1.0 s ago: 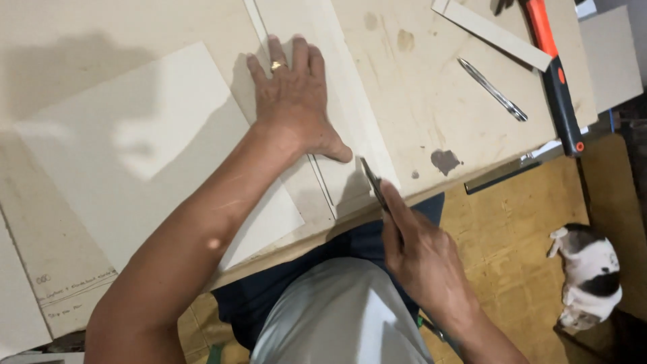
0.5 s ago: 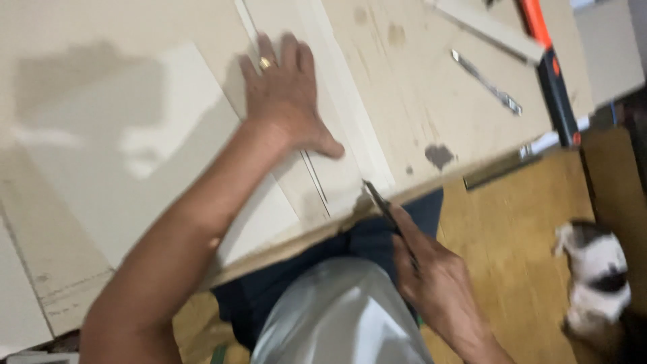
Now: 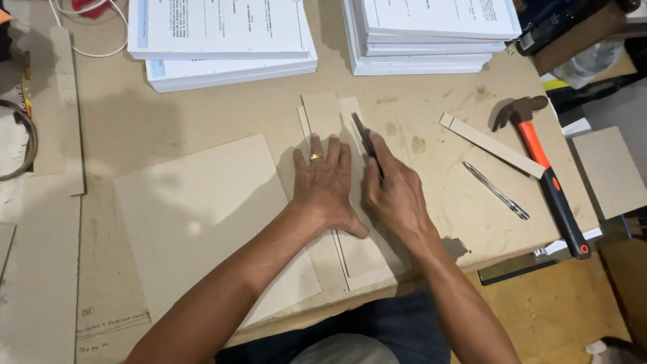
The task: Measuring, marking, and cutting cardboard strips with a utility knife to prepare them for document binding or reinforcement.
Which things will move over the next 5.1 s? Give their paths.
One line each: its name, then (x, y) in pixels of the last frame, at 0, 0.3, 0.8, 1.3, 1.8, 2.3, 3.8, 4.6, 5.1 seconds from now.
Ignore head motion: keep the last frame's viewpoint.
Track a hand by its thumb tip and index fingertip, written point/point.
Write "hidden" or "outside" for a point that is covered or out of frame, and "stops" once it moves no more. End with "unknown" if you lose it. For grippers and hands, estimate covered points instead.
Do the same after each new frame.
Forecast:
black utility knife: (365, 140) (357, 131) (349, 131) (377, 218) (399, 300) (393, 188) (394, 290) (398, 220) (379, 177)
right hand: (371, 163)/(372, 134) (364, 151)/(364, 124) (354, 146)/(353, 123) (383, 239)/(380, 210) (404, 336)/(405, 293) (395, 210)/(397, 180) (401, 328)/(400, 285) (379, 237)/(393, 219) (385, 184)/(385, 171)

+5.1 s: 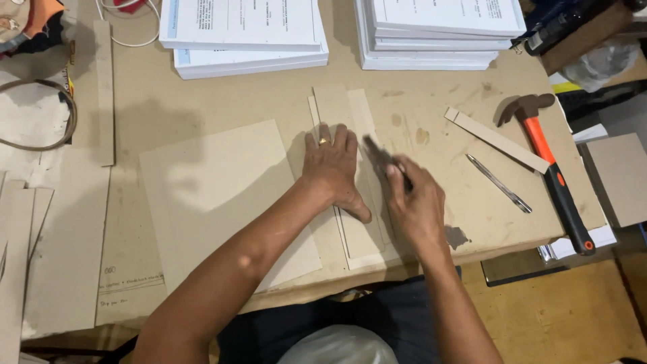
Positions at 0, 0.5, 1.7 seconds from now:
black utility knife: (384, 161) (360, 119) (407, 196)
left hand: (369, 226)/(350, 136) (367, 226)/(351, 138) (365, 221)/(346, 156)
right hand: (390, 166)/(391, 156) (364, 132)/(366, 111) (386, 220)/(420, 177)

